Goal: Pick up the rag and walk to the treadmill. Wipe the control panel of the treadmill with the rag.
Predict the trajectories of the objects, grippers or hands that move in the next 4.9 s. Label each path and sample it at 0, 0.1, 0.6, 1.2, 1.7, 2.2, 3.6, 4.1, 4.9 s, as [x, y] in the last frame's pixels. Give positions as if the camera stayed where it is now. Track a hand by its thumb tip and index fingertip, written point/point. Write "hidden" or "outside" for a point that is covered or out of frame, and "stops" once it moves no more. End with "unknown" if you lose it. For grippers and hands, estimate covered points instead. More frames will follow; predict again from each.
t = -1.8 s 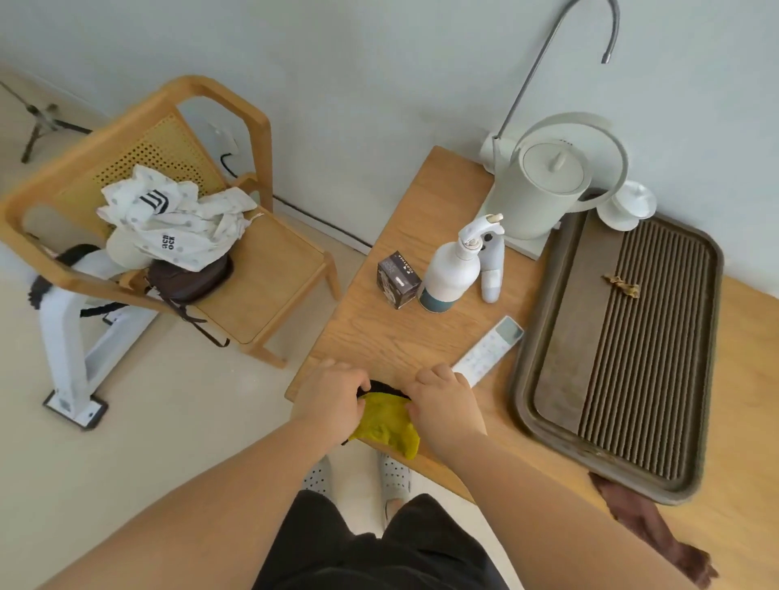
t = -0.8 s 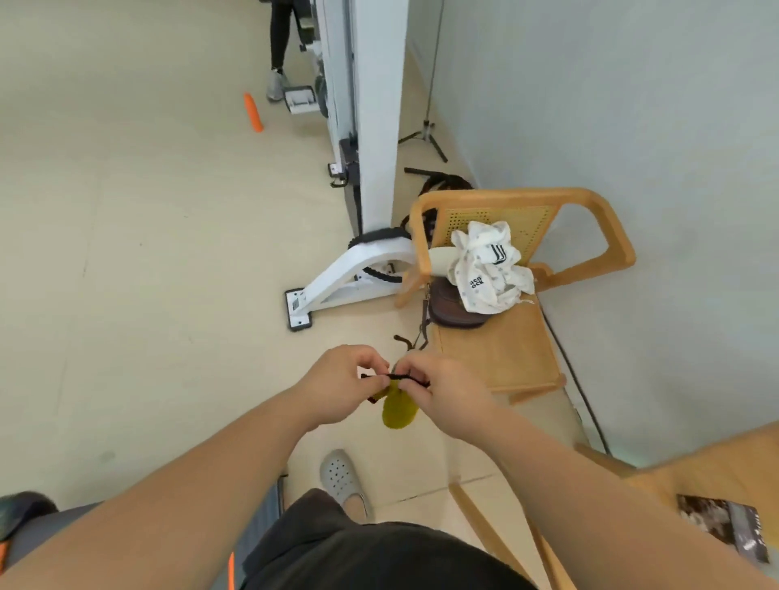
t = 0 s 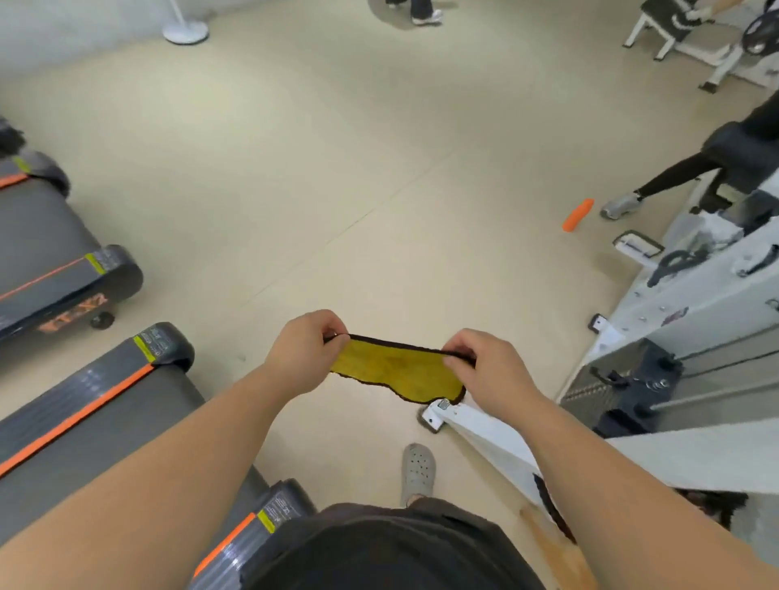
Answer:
yellow rag with black trim: [398, 369] [395, 341] [259, 265] [50, 267] outside outside hidden hidden hidden
left hand: [340, 335]/[345, 341] [334, 326]/[342, 331] [198, 267]/[203, 267] outside outside outside unknown
right hand: [450, 360]/[444, 358] [447, 332]/[440, 331] [297, 226]/[291, 224] [66, 221]/[60, 220] outside outside unknown

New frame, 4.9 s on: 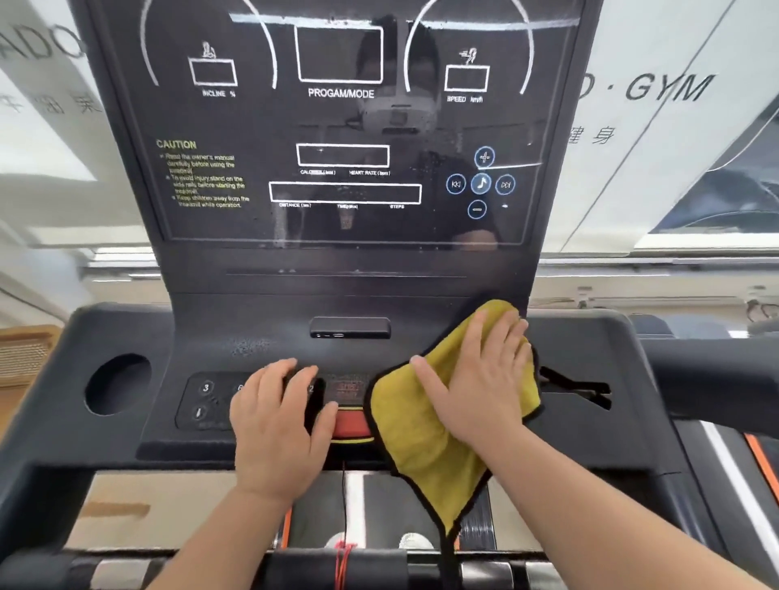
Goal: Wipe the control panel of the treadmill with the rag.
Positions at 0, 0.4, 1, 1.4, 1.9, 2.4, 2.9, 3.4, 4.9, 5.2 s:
yellow rag with black trim: [448, 408] [483, 426] [462, 425] [448, 398] [488, 398] [462, 411] [457, 405] [464, 390] [429, 399] [391, 397]
left hand: [326, 402]/[308, 377] [324, 398]/[302, 376] [321, 399]/[302, 380] [320, 399]/[303, 381] [320, 399]/[302, 381] [317, 399]/[301, 380] [314, 399]/[299, 381] [315, 399]/[300, 380] [209, 389]/[214, 364] [203, 388]/[209, 360]
right hand: [417, 354]/[485, 305] [442, 416]/[443, 356] [404, 453]/[410, 371] [390, 377]/[436, 310] [448, 409]/[450, 358] [408, 461]/[402, 389] [395, 441]/[397, 373] [397, 406]/[408, 339] [379, 376]/[435, 331] [340, 356]/[418, 336]

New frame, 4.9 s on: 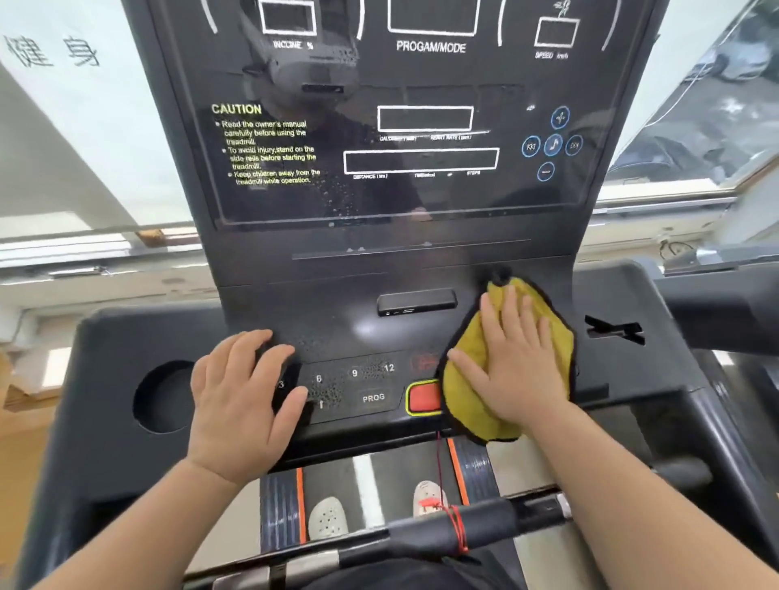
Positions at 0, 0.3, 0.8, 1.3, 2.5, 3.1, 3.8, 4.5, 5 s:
yellow rag with black trim: [506, 360] [471, 364] [503, 361] [424, 386] [295, 387] [280, 391] [279, 409] [301, 416] [270, 400]
left hand: [297, 386]/[282, 359] [291, 385]/[278, 356] [285, 373]/[265, 340] [209, 392]/[187, 349] [193, 391]/[185, 354] [175, 383]/[176, 348] [168, 378]/[170, 348] [180, 380]/[181, 360] [176, 377]/[182, 360]
right hand: [457, 346]/[494, 295] [418, 332]/[480, 302] [441, 346]/[509, 300] [362, 412]/[403, 341] [221, 422]/[242, 335] [210, 420]/[220, 340] [228, 463]/[221, 388] [247, 475]/[255, 388] [193, 437]/[212, 352]

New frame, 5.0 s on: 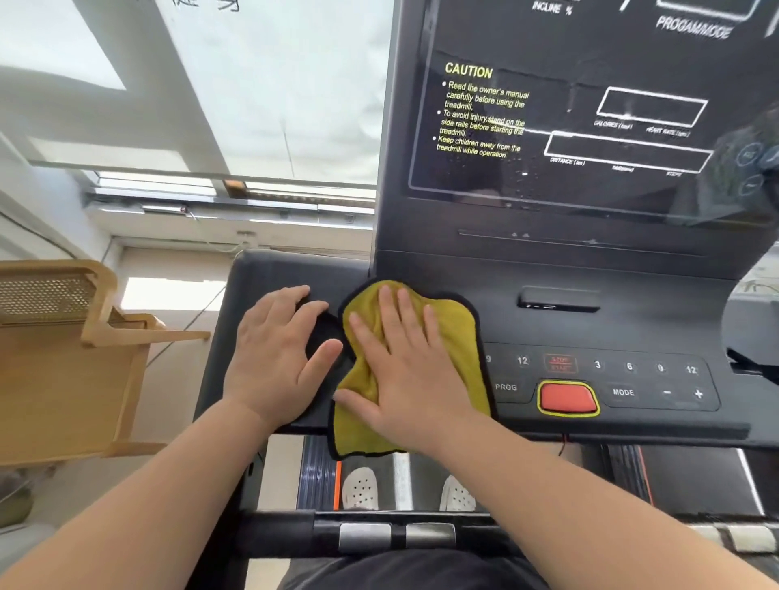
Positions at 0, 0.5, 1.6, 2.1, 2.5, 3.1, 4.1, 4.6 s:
yellow rag with black trim: [409, 369] [477, 366] [441, 379] [406, 278] [446, 270] [507, 12] [479, 131] outside
left hand: [338, 329]/[321, 313] [331, 334]/[320, 313] [326, 322]/[317, 302] [321, 301]/[320, 276] [389, 211]/[380, 171] [366, 153]/[381, 143] [404, 107]/[391, 87] [422, 83]/[415, 43]
right hand: [338, 388]/[355, 311] [417, 355]/[451, 291] [409, 427]/[380, 360] [360, 282]/[361, 194] [401, 282]/[414, 195] [420, 76]/outside [420, 166]/[419, 48] outside

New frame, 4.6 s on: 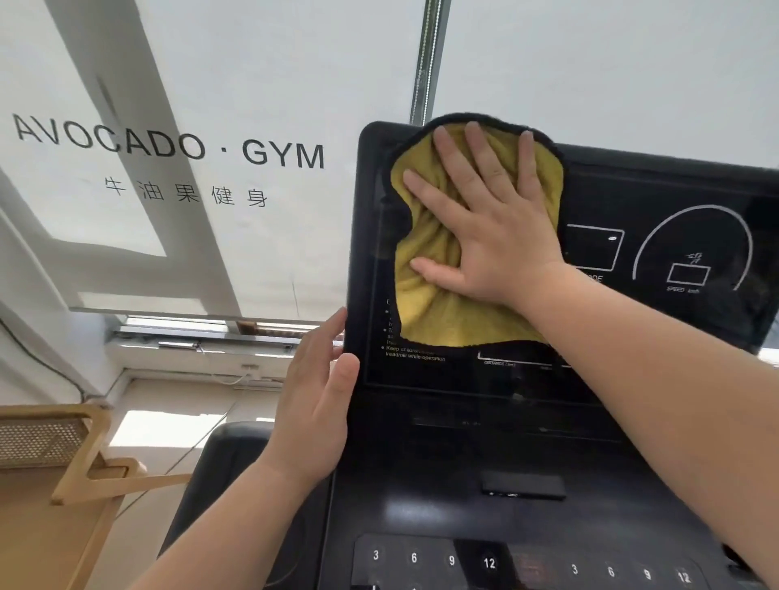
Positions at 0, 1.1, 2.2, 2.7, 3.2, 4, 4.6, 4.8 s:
yellow rag with black trim: [476, 232] [406, 276] [444, 325] [584, 256] [453, 340] [453, 260] [415, 269] [501, 270]
left hand: [343, 347]/[350, 302] [301, 336]/[341, 305] [388, 361]/[340, 285] [386, 357]/[355, 285] [406, 378]/[356, 296] [390, 389]/[350, 295] [360, 356]/[346, 293] [379, 364]/[346, 290]
right hand: [414, 255]/[413, 169] [348, 276]/[367, 195] [394, 330]/[403, 260] [521, 229]/[601, 166] [401, 337]/[406, 274] [401, 263]/[408, 190] [354, 275]/[369, 192] [441, 274]/[464, 192]

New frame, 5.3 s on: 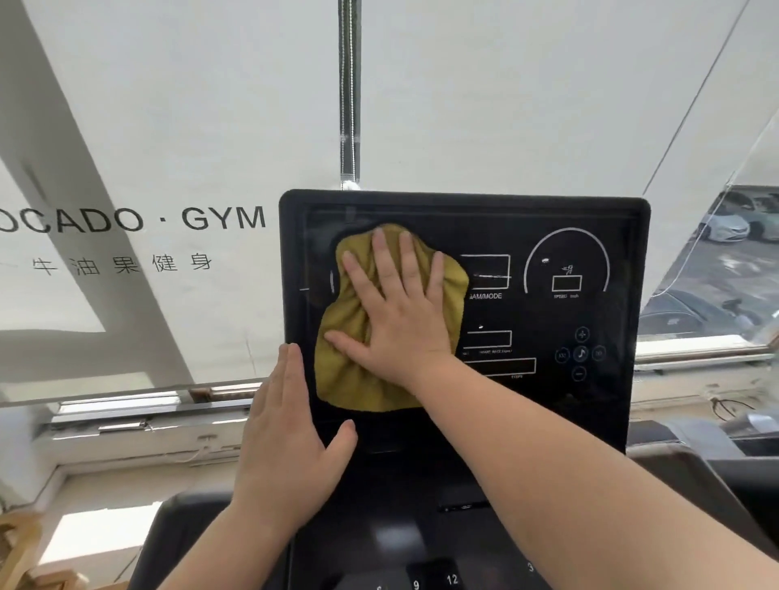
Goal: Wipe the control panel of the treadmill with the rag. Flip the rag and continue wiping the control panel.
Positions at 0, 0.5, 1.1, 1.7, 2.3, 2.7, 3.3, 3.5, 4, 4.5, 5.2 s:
yellow rag with black trim: [388, 319] [586, 297] [566, 381] [591, 374] [587, 350] [599, 251] [597, 303] [590, 385] [623, 527] [574, 552] [626, 588]
left hand: [352, 420]/[294, 342] [463, 443]/[425, 380] [475, 440]/[427, 388] [514, 477]/[479, 420] [511, 448]/[481, 399] [511, 445]/[483, 402] [510, 450]/[484, 395] [501, 484]/[476, 423] [471, 579]/[438, 530] outside/[467, 570] [566, 578]/[545, 576]
right hand: [332, 331]/[352, 252] [531, 295]/[564, 229] [532, 413]/[515, 359] [548, 398]/[538, 338] [553, 382]/[528, 321] [545, 255]/[558, 190] [552, 327]/[569, 253] [543, 422]/[546, 352] [593, 564]/[563, 479] outside/[519, 504] [610, 525]/[613, 520]

